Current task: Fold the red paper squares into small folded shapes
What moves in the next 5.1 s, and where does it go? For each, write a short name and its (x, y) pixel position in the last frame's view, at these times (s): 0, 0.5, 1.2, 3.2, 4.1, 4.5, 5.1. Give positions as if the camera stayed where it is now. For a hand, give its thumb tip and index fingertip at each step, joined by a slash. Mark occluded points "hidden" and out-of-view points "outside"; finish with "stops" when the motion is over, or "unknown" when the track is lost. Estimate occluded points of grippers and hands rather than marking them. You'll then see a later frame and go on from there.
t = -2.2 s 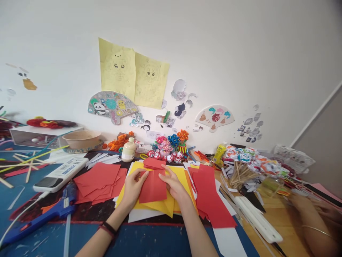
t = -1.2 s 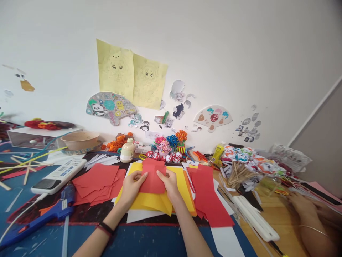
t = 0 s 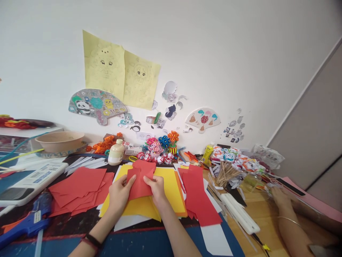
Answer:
red paper piece: (140, 183) (140, 183) (141, 183) (144, 177) (149, 176) (148, 187) (147, 199)
right hand: (145, 176)/(144, 176) (145, 176)/(144, 177) (146, 176)/(144, 178) (150, 176)/(148, 171) (154, 171)/(151, 166) (157, 169)/(148, 171) (147, 181)/(146, 182)

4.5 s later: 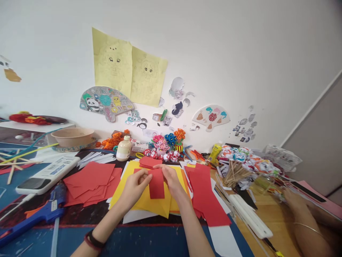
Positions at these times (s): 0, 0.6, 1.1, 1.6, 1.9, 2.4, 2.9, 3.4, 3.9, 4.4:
red paper piece: (156, 183) (154, 195) (156, 198) (156, 200) (155, 200) (154, 197) (151, 195) (155, 195) (157, 196) (155, 198)
left hand: (153, 174)/(149, 182) (152, 176)/(152, 181) (151, 179)/(150, 183) (150, 181)/(151, 185) (149, 180)/(150, 185) (149, 179)/(149, 183) (149, 177)/(150, 179) (152, 176)/(152, 179) (152, 179)/(152, 183) (149, 181)/(150, 184)
right hand: (164, 166)/(156, 167) (154, 177)/(153, 178) (154, 179)/(153, 181) (153, 181)/(153, 183) (153, 181)/(151, 185) (151, 178)/(149, 182) (153, 176)/(150, 179) (154, 176)/(152, 180) (154, 178)/(152, 182) (152, 179)/(149, 182)

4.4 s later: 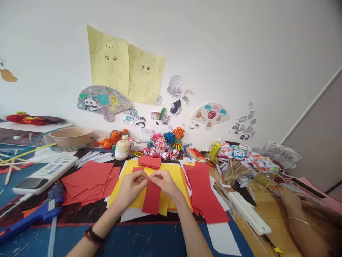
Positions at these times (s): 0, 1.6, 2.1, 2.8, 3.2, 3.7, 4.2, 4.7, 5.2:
red paper piece: (152, 196) (155, 178) (150, 170) (155, 163) (153, 167) (150, 168) (150, 169) (146, 171) (143, 175)
small red paper strip: (137, 170) (137, 170) (137, 170) (135, 179) (133, 179) (128, 180) (127, 183) (139, 176) (140, 176)
left hand: (146, 180)/(148, 183) (190, 256)/outside (145, 166)/(144, 170) (138, 177)/(136, 169) (133, 176)/(135, 166) (125, 178)/(129, 167) (125, 178)/(126, 174) (138, 167)/(134, 173) (135, 164)/(135, 170)
right hand: (150, 178)/(147, 181) (163, 165)/(161, 163) (157, 167)/(156, 161) (158, 167)/(160, 172) (156, 170)/(156, 172) (153, 171)/(153, 173) (153, 172)/(151, 174) (150, 173)/(147, 176) (149, 177)/(147, 184)

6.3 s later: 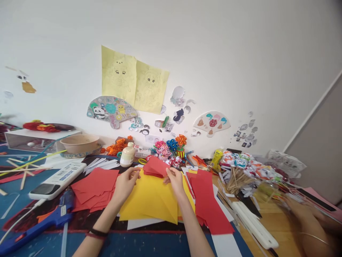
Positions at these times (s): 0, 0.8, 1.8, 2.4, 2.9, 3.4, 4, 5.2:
red paper square: (97, 181) (93, 187) (158, 173) (152, 171) (150, 178) (151, 180) (151, 181) (151, 189)
left hand: (138, 172)/(140, 171) (116, 180)/(116, 181) (151, 184)/(160, 184) (152, 173)/(146, 162) (153, 173)/(149, 166) (155, 175)/(154, 173) (155, 176)/(155, 174) (153, 175)/(152, 180)
right hand: (166, 168)/(166, 172) (161, 177)/(159, 176) (171, 165)/(157, 168) (162, 169)/(157, 169) (149, 184)/(148, 178) (158, 173)/(157, 177) (159, 174)/(158, 177) (158, 177)/(156, 184)

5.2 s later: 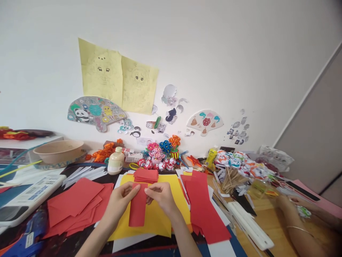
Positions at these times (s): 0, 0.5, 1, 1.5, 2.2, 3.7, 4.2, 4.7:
red paper square: (138, 205) (138, 212) (141, 212) (142, 211) (142, 204) (148, 190) (142, 197) (142, 214)
left hand: (141, 187)/(141, 191) (145, 193)/(143, 198) (142, 188)/(143, 196) unknown
right hand: (146, 189)/(145, 196) (145, 191)/(148, 199) (147, 190)/(150, 197) (147, 191)/(150, 197) (150, 187)/(152, 196) (159, 179)/(159, 190) (151, 185)/(152, 196) (145, 191)/(146, 196)

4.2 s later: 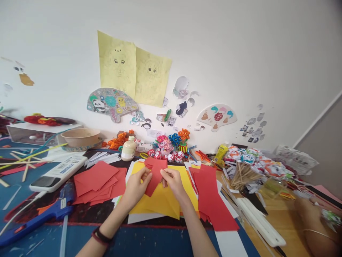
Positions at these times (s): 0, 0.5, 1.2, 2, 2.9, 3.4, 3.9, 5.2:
red paper square: (153, 180) (154, 194) (161, 176) (144, 183) (142, 182) (149, 180) (150, 174) (159, 177)
left hand: (152, 174)/(151, 177) (155, 178)/(152, 186) (150, 171)/(150, 176) (138, 166)/(137, 169) (134, 166)/(135, 168) (140, 169)/(141, 171) (145, 164)/(146, 167) (156, 180)/(158, 171)
right hand: (163, 170)/(162, 180) (157, 175)/(157, 180) (169, 166)/(169, 170) (157, 184)/(157, 189) (154, 185)/(152, 187) (145, 191)/(150, 167) (147, 183)/(151, 166) (171, 164)/(163, 164)

